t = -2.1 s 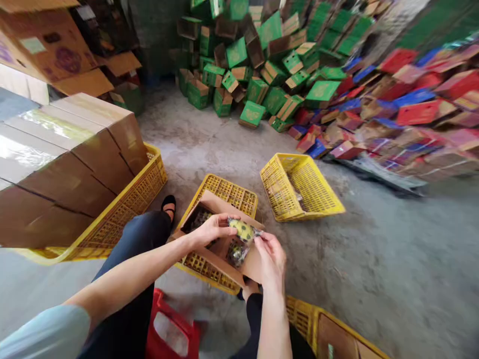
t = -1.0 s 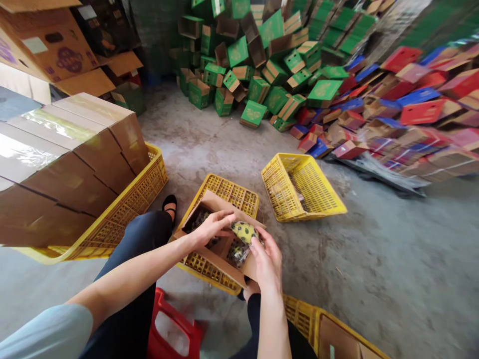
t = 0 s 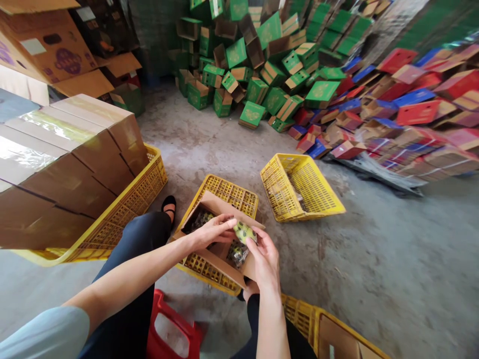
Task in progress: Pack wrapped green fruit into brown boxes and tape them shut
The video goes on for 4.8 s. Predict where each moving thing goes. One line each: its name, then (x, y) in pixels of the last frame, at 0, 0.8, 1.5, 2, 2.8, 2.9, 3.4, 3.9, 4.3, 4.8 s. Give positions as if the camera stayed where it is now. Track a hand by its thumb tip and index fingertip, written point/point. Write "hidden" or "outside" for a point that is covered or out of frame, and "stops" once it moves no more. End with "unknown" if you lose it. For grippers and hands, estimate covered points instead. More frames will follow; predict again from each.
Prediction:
wrapped green fruit: (244, 233) (241, 241) (241, 236) (244, 238) (231, 242) (231, 243) (237, 255) stops
wrapped green fruit: hidden hidden hidden hidden (211, 238) (211, 238) (228, 236) (246, 233) (241, 237) (240, 235)
left hand: (237, 220)/(237, 217) (239, 228)/(238, 219) (237, 225)/(238, 228) (238, 224)/(240, 228) (210, 238)/(214, 234) (210, 235)/(213, 235) (235, 224)/(231, 225) (240, 229)/(242, 233) (239, 230)/(239, 231) (235, 223)/(235, 222)
right hand: (247, 236)/(251, 227) (243, 238)/(254, 223) (252, 235)/(260, 223) (247, 236)/(247, 231) (238, 246)/(232, 238) (236, 247)/(231, 240) (243, 233)/(238, 227) (256, 234)/(255, 230) (253, 233)/(255, 226) (254, 238)/(251, 241)

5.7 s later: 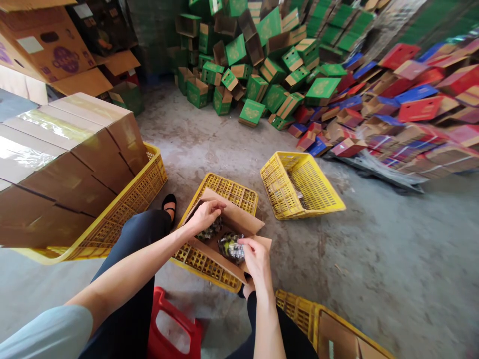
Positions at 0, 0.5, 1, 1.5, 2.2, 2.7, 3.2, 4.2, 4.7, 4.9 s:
wrapped green fruit: hidden hidden hidden (219, 223) (241, 233) (243, 230) (240, 236) (240, 229) (239, 231) (239, 236)
left hand: (220, 211)/(227, 207) (208, 219)/(212, 219) (207, 224)/(211, 216) (215, 225)/(218, 218) (235, 220)/(230, 226) (235, 214)/(229, 220) (233, 212)/(237, 224) (238, 229)/(240, 219) (239, 231)/(240, 222) (240, 228)/(241, 223)
right hand: (245, 243)/(236, 241) (236, 253)/(227, 251) (243, 251)/(234, 249) (239, 239)/(238, 232) (259, 231)/(255, 229) (261, 231)/(259, 232) (257, 233)/(251, 230) (255, 233)/(255, 229) (254, 231)/(251, 228) (254, 232)/(251, 230)

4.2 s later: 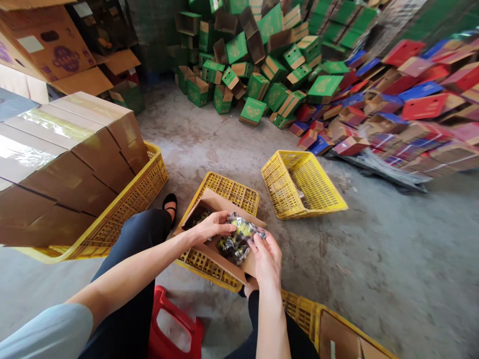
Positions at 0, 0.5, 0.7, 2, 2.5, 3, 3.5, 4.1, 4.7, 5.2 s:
wrapped green fruit: (241, 228) (239, 231) (240, 235) (236, 240) (236, 242) hidden hidden hidden hidden hidden
wrapped green fruit: hidden hidden hidden (208, 231) (214, 228) (232, 238) (235, 239) (234, 239) (246, 235) (244, 234)
left hand: (239, 228)/(240, 218) (240, 231)/(240, 221) (240, 227)/(242, 223) (201, 236)/(211, 228) (211, 231)/(212, 223) (240, 227)/(234, 230) (240, 253)/(240, 237) (240, 254)/(241, 237) (237, 231)/(238, 230) (238, 229)/(239, 226)
right hand: (256, 232)/(256, 228) (255, 230)/(252, 227) (254, 231)/(251, 229) (238, 242)/(236, 244) (245, 236)/(242, 230) (243, 233)/(239, 236) (244, 233)/(244, 227) (248, 233)/(246, 235) (266, 232)/(262, 231) (261, 231)/(260, 228)

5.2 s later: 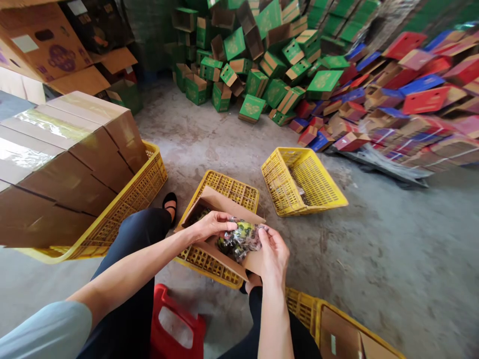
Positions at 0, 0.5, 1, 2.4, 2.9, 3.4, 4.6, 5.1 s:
wrapped green fruit: (244, 231) (247, 231) (244, 230) (232, 239) (239, 238) (236, 243) (235, 250) (235, 250)
wrapped green fruit: hidden hidden hidden (204, 230) (213, 227) (222, 225) (241, 231) (242, 230)
left hand: (238, 227)/(239, 223) (237, 233)/(240, 221) (236, 220)/(230, 223) (221, 215)/(227, 203) unknown
right hand: (261, 228)/(260, 226) (267, 229)/(266, 227) (266, 228)/(264, 226) (242, 241)/(239, 239) (232, 250)/(228, 248) (246, 236)/(241, 231) (257, 228)/(255, 226) (250, 230)/(254, 225)

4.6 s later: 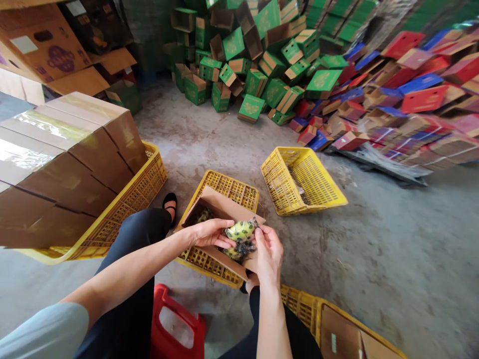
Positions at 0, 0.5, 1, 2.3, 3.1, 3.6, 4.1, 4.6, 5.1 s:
wrapped green fruit: (241, 230) (243, 229) (242, 224) (243, 228) (231, 237) (221, 240) (214, 240) stops
wrapped green fruit: hidden hidden hidden hidden hidden hidden (217, 224) (230, 229) (229, 217)
left hand: (236, 221)/(240, 231) (239, 227)/(241, 221) (233, 218)/(235, 211) (233, 212)/(234, 215) (220, 209)/(225, 202) (211, 224)/(210, 223) (215, 221)/(217, 223) (233, 224)/(233, 213) (226, 202)/(224, 208)
right hand: (257, 227)/(255, 226) (250, 230)/(254, 225) (254, 231)/(257, 224) (258, 227)/(254, 223) (240, 233)/(237, 231) (232, 236)/(220, 234) (233, 240)/(224, 230) (242, 228)/(237, 226) (238, 227)/(242, 216)

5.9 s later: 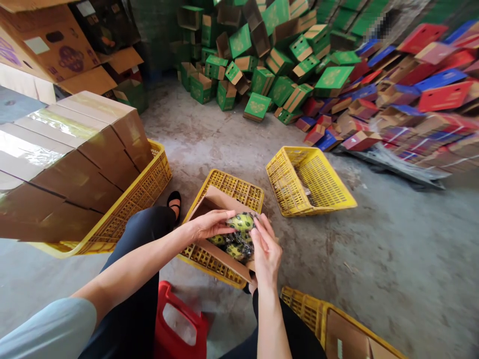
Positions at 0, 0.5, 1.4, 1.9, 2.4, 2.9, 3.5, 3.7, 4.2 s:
wrapped green fruit: (242, 222) (246, 227) (245, 227) (242, 228) (247, 226) (247, 226) (244, 226) (243, 226) (243, 232)
left hand: (236, 213)/(239, 215) (240, 232)/(242, 206) (243, 226)/(243, 218) (244, 229)/(247, 215) (243, 226)/(245, 215) (241, 224)/(243, 210) (241, 232)/(245, 214) (241, 231)/(246, 213) (223, 234)/(226, 238)
right hand: (252, 229)/(252, 218) (260, 229)/(258, 228) (261, 228)/(260, 229) (256, 229)/(255, 228) (277, 227)/(258, 220) (249, 232)/(264, 215) (246, 232)/(252, 219) (244, 233)/(252, 219) (250, 227)/(252, 223)

